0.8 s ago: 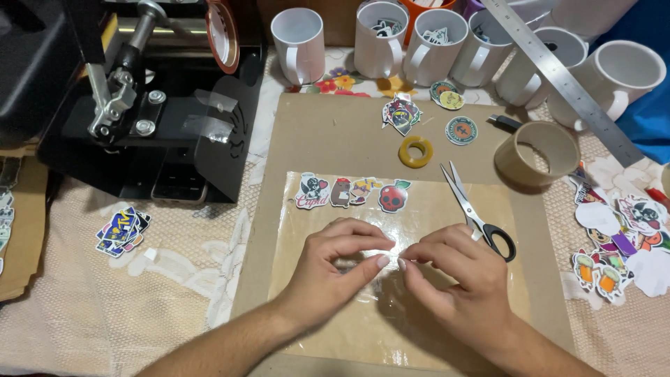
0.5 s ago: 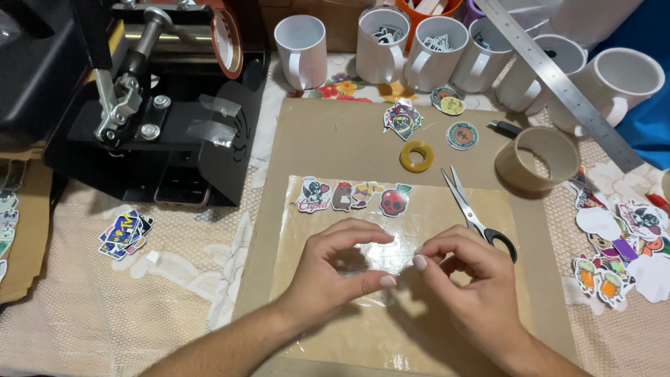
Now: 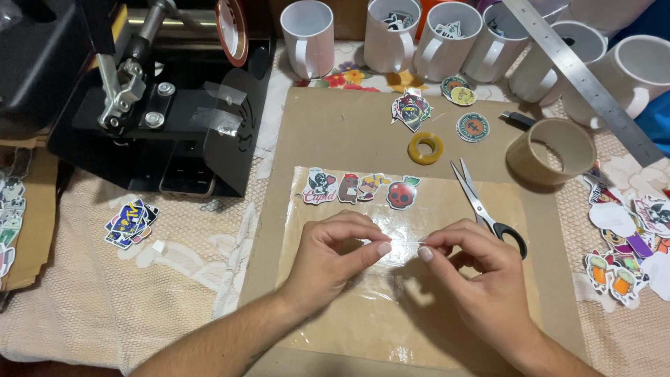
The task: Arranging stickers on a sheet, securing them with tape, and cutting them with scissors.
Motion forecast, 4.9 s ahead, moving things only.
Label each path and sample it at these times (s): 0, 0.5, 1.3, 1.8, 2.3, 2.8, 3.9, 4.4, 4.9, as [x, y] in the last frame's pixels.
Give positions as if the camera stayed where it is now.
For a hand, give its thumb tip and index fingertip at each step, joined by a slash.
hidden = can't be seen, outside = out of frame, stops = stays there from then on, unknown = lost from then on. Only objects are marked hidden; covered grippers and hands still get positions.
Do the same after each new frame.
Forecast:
black-handled scissors: [486, 217] [477, 213] [410, 299] [408, 301] [421, 303] [417, 309] [431, 287] [436, 298] [433, 293]
small piece of clear tape: [405, 243] [376, 220] [375, 229] [381, 233] [373, 227] [377, 242] [385, 220] [376, 215] [366, 233]
left hand: [388, 246]/[388, 241] [366, 222]/[370, 216] [360, 233]/[358, 230] [368, 237]/[367, 230] [357, 229]/[369, 190] [367, 238]/[366, 194] [371, 255]/[379, 216] [359, 237]/[354, 182] [359, 238]/[354, 188]
right hand: [425, 251]/[421, 250] [484, 249]/[482, 211] [377, 343]/[406, 319] [378, 341]/[415, 319] [432, 356]/[432, 353] [421, 357]/[426, 363] [403, 327]/[420, 300] [454, 340]/[436, 340] [490, 325]/[442, 337]

